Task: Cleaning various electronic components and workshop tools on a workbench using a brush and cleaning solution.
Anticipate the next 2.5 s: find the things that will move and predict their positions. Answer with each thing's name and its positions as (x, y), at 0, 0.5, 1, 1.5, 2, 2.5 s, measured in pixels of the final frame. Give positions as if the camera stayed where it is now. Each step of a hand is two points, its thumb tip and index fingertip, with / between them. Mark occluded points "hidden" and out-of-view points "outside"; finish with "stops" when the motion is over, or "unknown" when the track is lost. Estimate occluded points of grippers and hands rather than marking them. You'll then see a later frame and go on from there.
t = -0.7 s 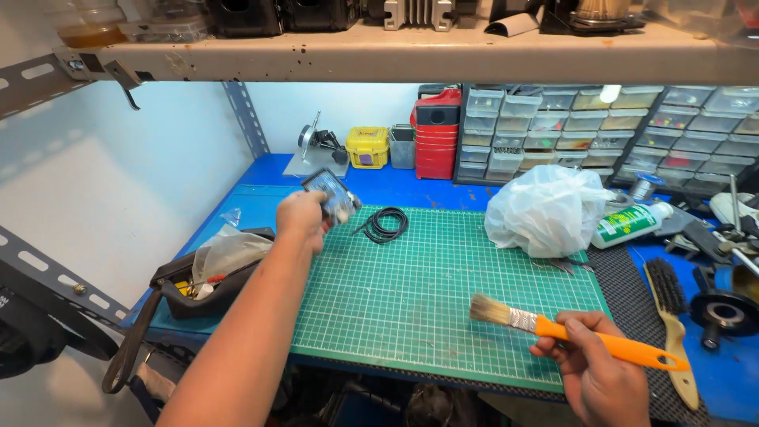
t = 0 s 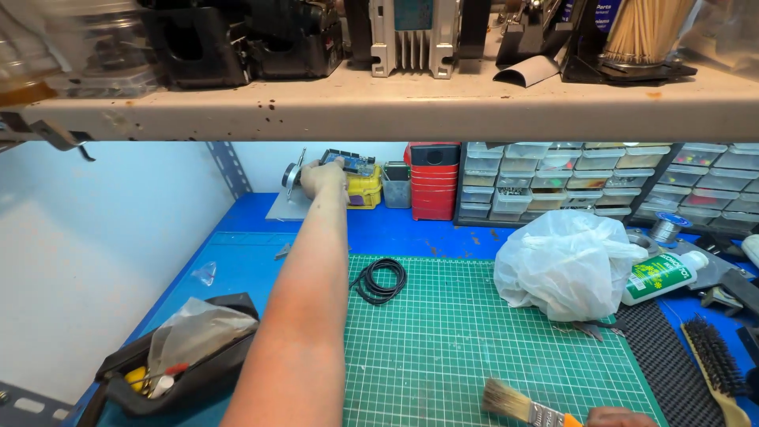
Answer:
orange-handled paintbrush: (573, 422) (586, 419) (594, 418) (613, 410) (604, 402) (598, 404)
left hand: (338, 158)/(318, 161) (351, 159)/(332, 161) (353, 161)/(338, 165) (351, 155)/(335, 166) (391, 333)/(383, 320) (404, 294)/(390, 279)
right hand: (624, 387)/(618, 379) (651, 388)/(643, 379) (633, 399)/(625, 389) (613, 402)/(600, 394) (627, 395)/(613, 390) (619, 395)/(605, 393)

